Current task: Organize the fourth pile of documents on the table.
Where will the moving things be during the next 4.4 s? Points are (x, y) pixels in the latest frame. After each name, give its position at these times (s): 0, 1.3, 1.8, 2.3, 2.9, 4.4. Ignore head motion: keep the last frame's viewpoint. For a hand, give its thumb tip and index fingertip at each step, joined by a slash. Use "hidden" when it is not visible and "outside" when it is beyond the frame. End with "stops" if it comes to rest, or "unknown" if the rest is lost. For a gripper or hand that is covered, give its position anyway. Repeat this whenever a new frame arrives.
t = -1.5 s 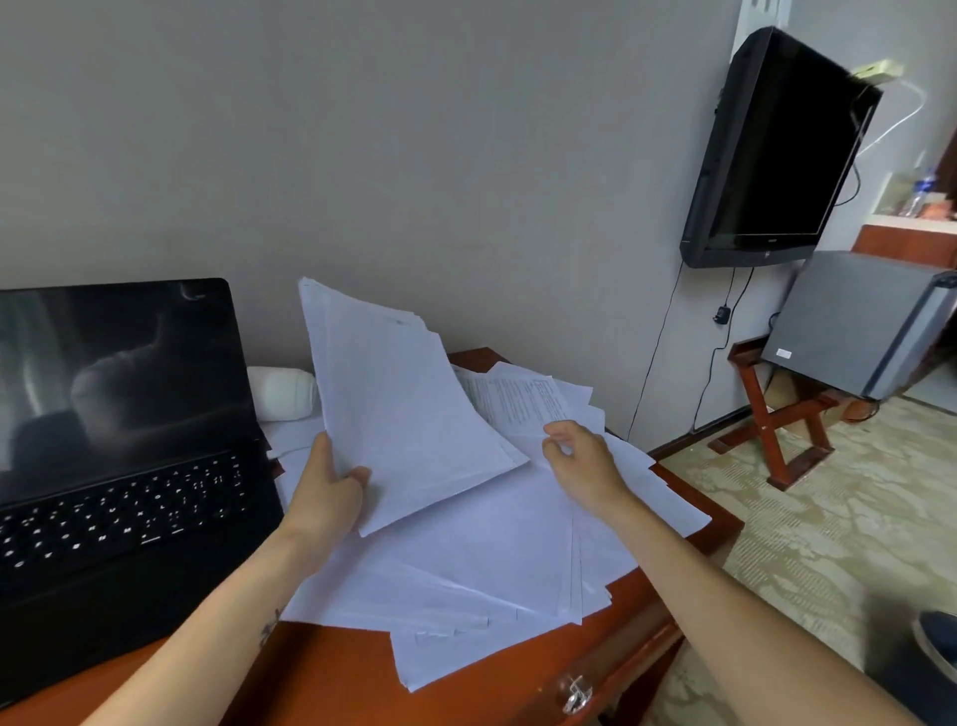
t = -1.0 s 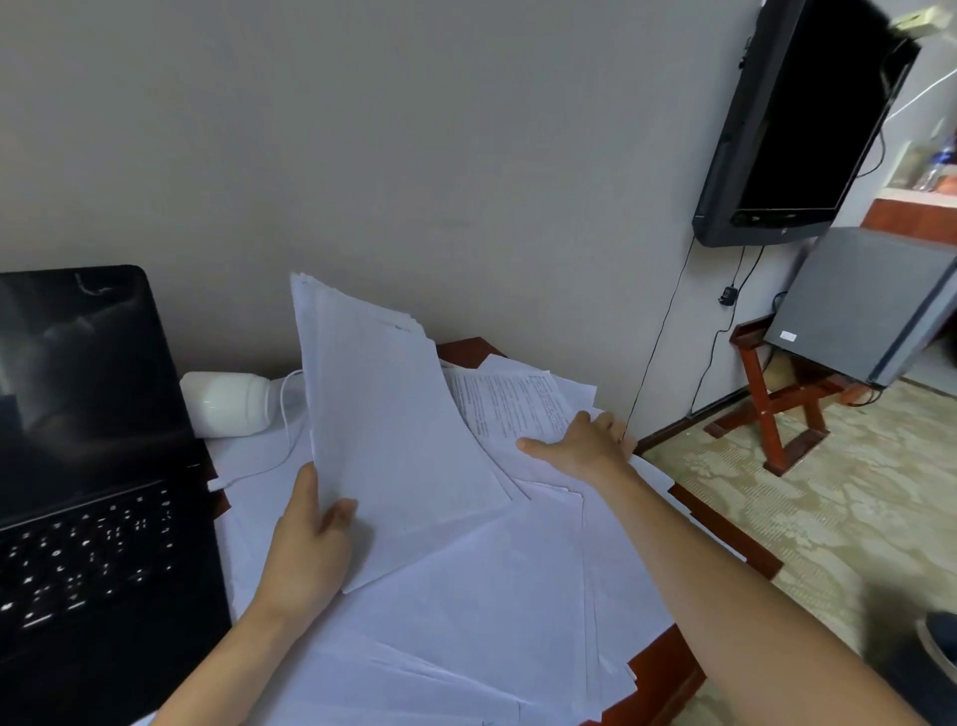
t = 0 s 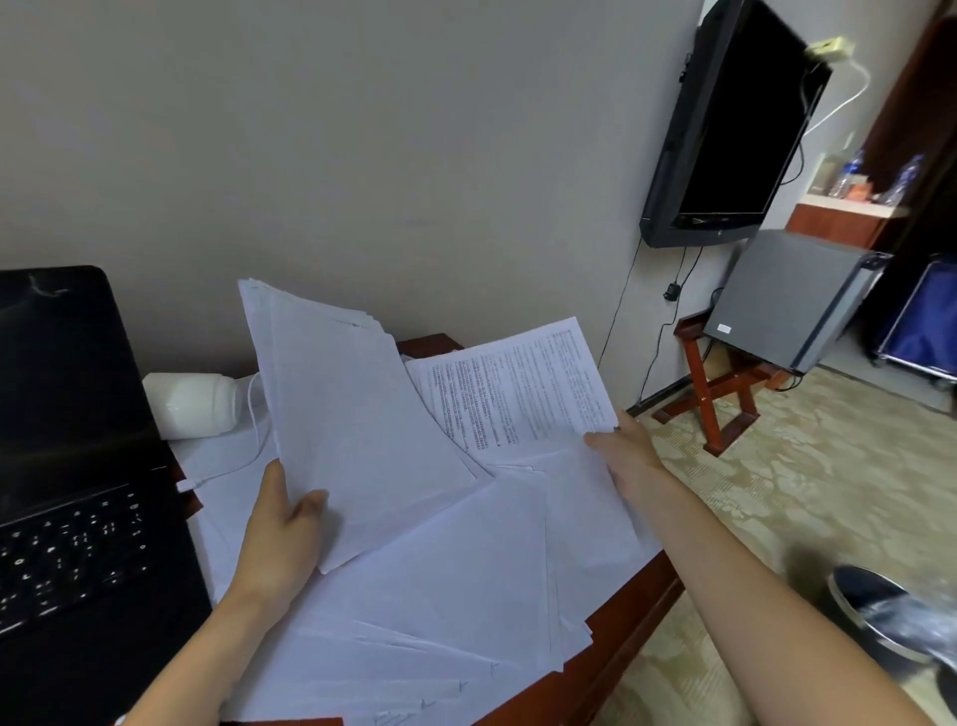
stack of white documents: (351, 427) (408, 434) (349, 451) (344, 464) (358, 477) (437, 388)
printed paper sheets: (516, 397) (528, 385) (425, 477) (422, 484) (487, 433) hidden
left hand: (314, 493)/(314, 462) (355, 501)/(361, 460) (312, 532)/(322, 485) (335, 509)/(318, 503) (311, 544)/(315, 511) (290, 513)/(308, 471)
right hand: (586, 442)/(585, 412) (606, 428)/(594, 397) (440, 566)/(420, 533) (475, 492)/(528, 455) (585, 453)/(586, 442) (521, 432)/(524, 401)

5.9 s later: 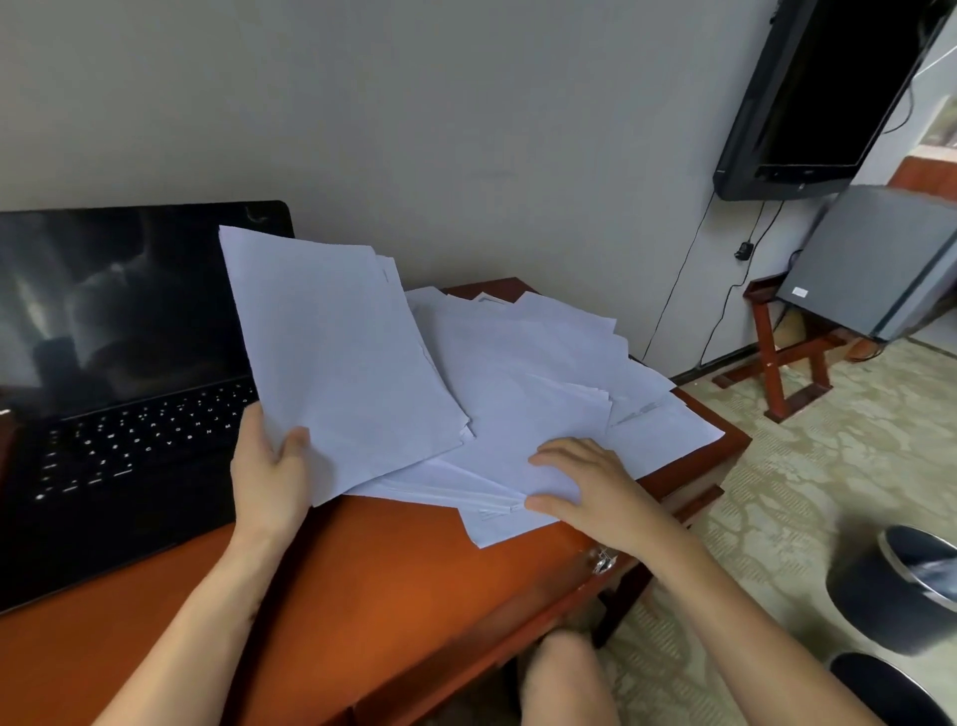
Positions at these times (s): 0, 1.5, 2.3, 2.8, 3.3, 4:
stack of white documents: (341, 359) (260, 330) (288, 349) (170, 307) (329, 386) (375, 435)
curled white paper sheets: (531, 427) (568, 351) (507, 380) (496, 392) (414, 377) (406, 424)
left hand: (297, 433)/(292, 401) (249, 418)/(235, 385) (258, 422)/(247, 385) (169, 417)/(144, 381) (284, 441)/(290, 408) (328, 431)/(334, 431)
right hand: (528, 499)/(529, 459) (665, 394)/(647, 369) (564, 419)/(554, 387) (531, 408)/(517, 385) (440, 381)/(429, 355) (456, 442)/(475, 416)

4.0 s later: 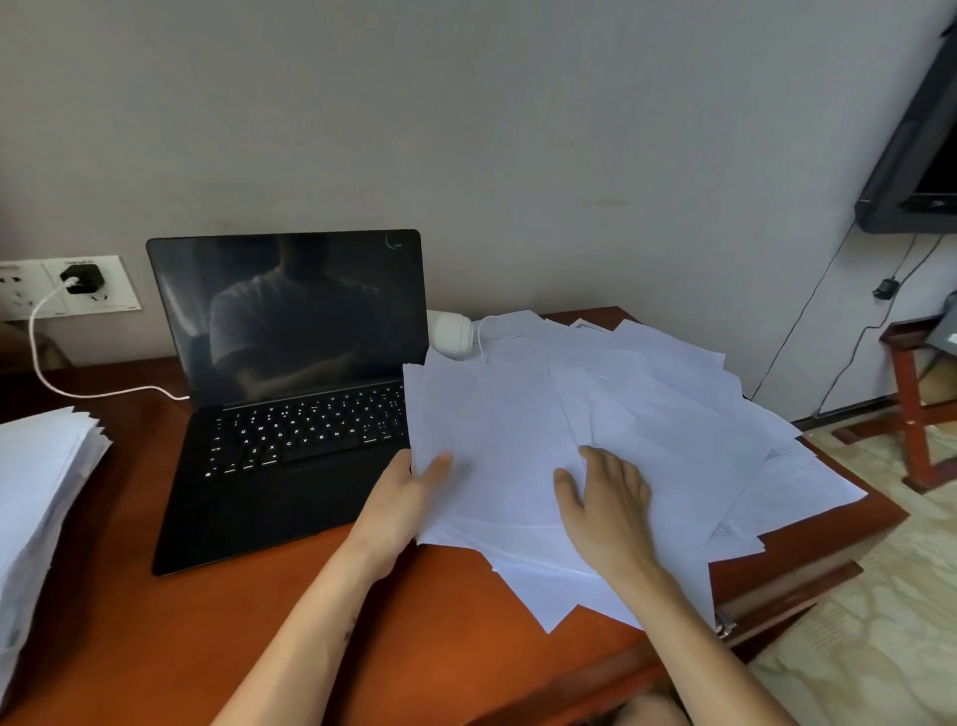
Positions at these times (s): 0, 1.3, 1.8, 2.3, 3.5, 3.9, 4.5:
stack of white documents: (486, 457) (491, 425) (526, 459) (547, 462) (525, 464) (510, 458) (513, 461)
bunch of white paper sheets: (636, 516) (636, 516) (662, 522) (656, 543) (662, 546) (664, 564) (667, 557)
left hand: (448, 448)/(450, 448) (436, 470)/(450, 447) (466, 486)/(481, 465) (485, 495)/(497, 474) (471, 477)/(479, 456) stops
right hand: (563, 473)/(581, 448) (644, 557)/(705, 560) (717, 579)/(749, 566) (685, 604)/(711, 576) (737, 640)/(701, 611) (779, 587)/(756, 588) (787, 549)/(811, 581)

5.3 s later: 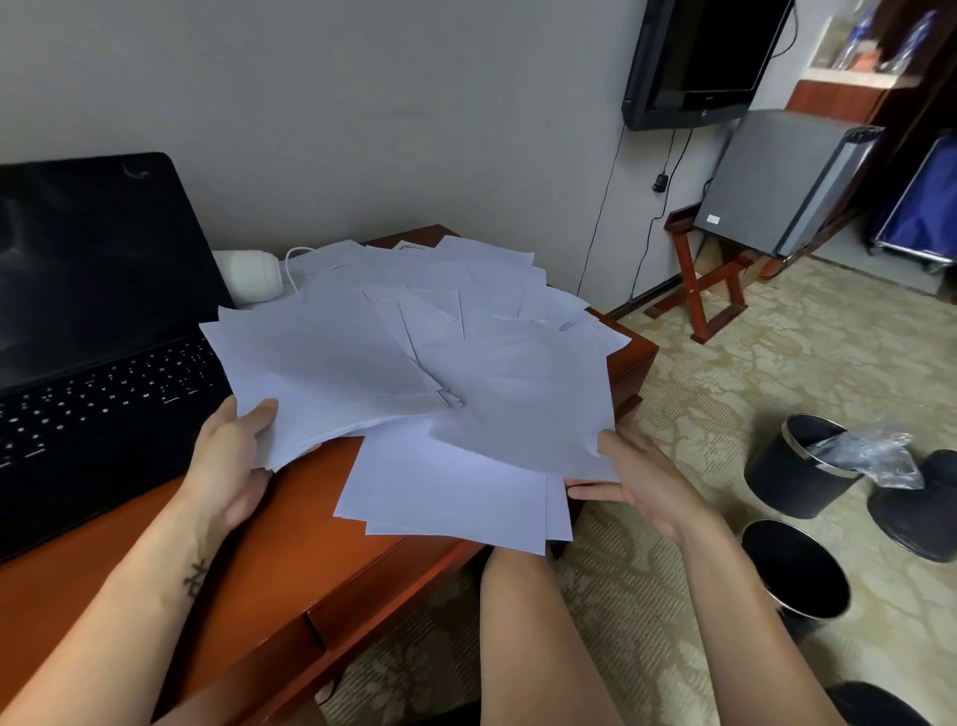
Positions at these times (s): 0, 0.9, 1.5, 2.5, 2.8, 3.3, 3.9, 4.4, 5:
stack of white documents: (321, 371) (318, 366) (335, 377) (332, 355) (387, 387) (408, 419) (369, 374) (273, 319) (233, 318)
bunch of white paper sheets: (501, 434) (478, 458) (533, 447) (615, 377) (540, 388) (429, 418) hidden hidden hidden
few white paper sheets: hidden hidden hidden hidden hidden hidden hidden (427, 338) (396, 332)
left hand: (276, 403)/(277, 379) (276, 401)/(283, 375) (289, 418)/(293, 400) (272, 404)/(277, 360) (330, 429)/(333, 391) (355, 426)/(350, 398) (317, 409)/(313, 358) (228, 392)/(205, 335) (198, 393)/(167, 338)
right hand: (594, 436)/(576, 429) (541, 459)/(530, 456) (582, 468)/(585, 439) (635, 433)/(643, 416) (571, 429)/(578, 405) (461, 434)/(472, 363) (435, 379)/(429, 339) (439, 340)/(478, 324) (400, 306)/(442, 302)

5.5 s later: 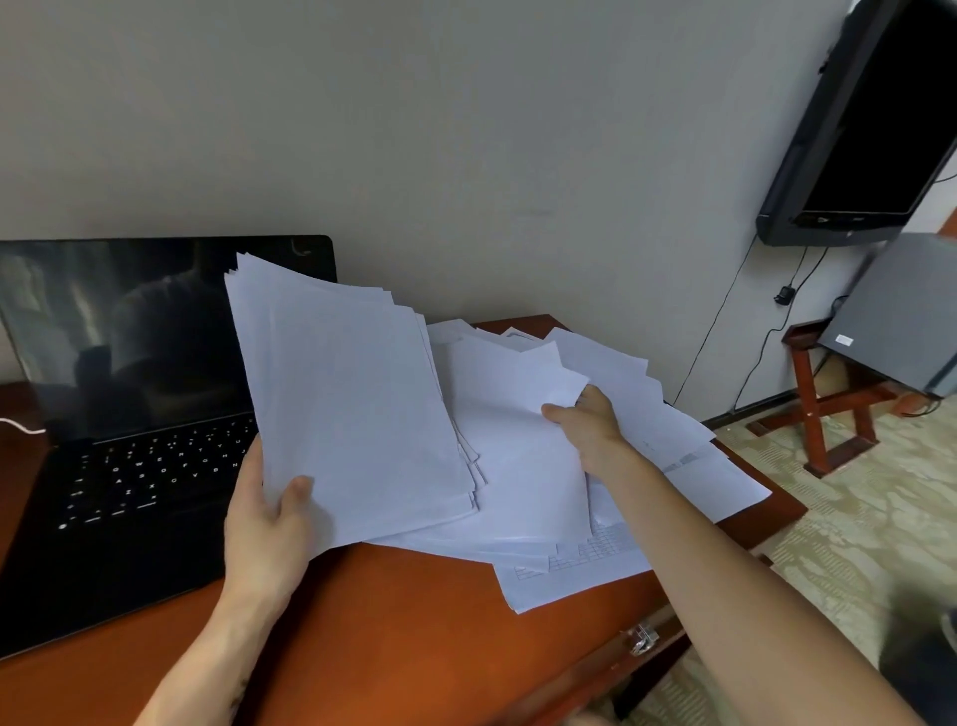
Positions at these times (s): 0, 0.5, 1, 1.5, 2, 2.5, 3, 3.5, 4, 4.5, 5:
stack of white documents: (356, 407) (372, 413) (421, 455) (446, 493) (434, 453) (477, 457) (472, 494) (403, 435) (366, 420) (342, 419) (331, 409)
few white paper sheets: (520, 437) (574, 419) (564, 430) (496, 441) (498, 449) (493, 452) hidden hidden hidden hidden hidden
single white paper sheet: hidden hidden hidden hidden hidden hidden hidden (527, 422) (527, 422) (496, 431) (490, 431)
left hand: (304, 478)/(288, 417) (318, 479)/(304, 420) (375, 499)/(374, 450) (412, 525)/(395, 471) (377, 508)/(362, 445) (402, 511)/(394, 456) (416, 518)/(416, 499) (337, 489)/(328, 445) (313, 482)/(297, 440) (295, 481)/(274, 438) (283, 480)/(262, 438)
right hand: (544, 414)/(552, 397) (635, 403)/(640, 388) (633, 433)/(647, 412) (575, 450)/(587, 434) (587, 495)/(599, 462) (554, 465)/(549, 437) (554, 479)/(535, 446) (548, 455)/(593, 435) (504, 477)/(574, 420) (484, 483)/(538, 451) (462, 463)/(524, 448)

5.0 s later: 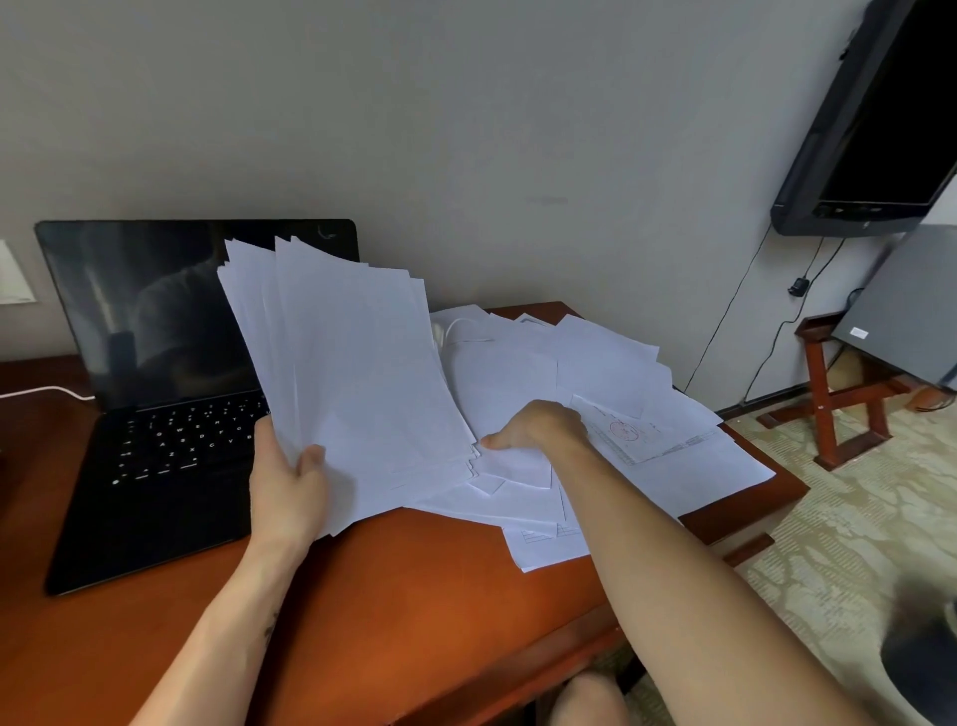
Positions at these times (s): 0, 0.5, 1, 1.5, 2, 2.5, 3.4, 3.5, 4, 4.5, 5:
stack of white documents: (356, 382) (358, 384) (358, 387) (357, 390) (419, 427) (428, 436) (354, 379) (356, 380) (356, 387) stops
single white paper sheet: (505, 401) (502, 398) (499, 396) (549, 300) (454, 404) (433, 429) hidden hidden hidden hidden hidden
loose white paper sheets: (493, 503) (493, 503) (493, 503) (493, 503) (493, 503) (493, 503) (493, 503) (493, 503) (493, 503) (518, 494) (522, 477)
left hand: (313, 445)/(293, 407) (315, 449)/(292, 409) (315, 447)/(292, 408) (319, 452)/(302, 409) (365, 450)/(362, 420) (380, 462)/(374, 426) (305, 434)/(288, 396) (307, 435)/(292, 398) stops
right hand: (477, 437)/(536, 426) (476, 432)/(545, 432) (525, 412)/(523, 404) (612, 349)/(604, 335) (524, 415)/(515, 397) (508, 449)/(509, 449) (531, 536)/(534, 441) (542, 541)/(540, 444) (551, 516)/(545, 459) (552, 506)/(549, 456) (557, 442)/(541, 445)

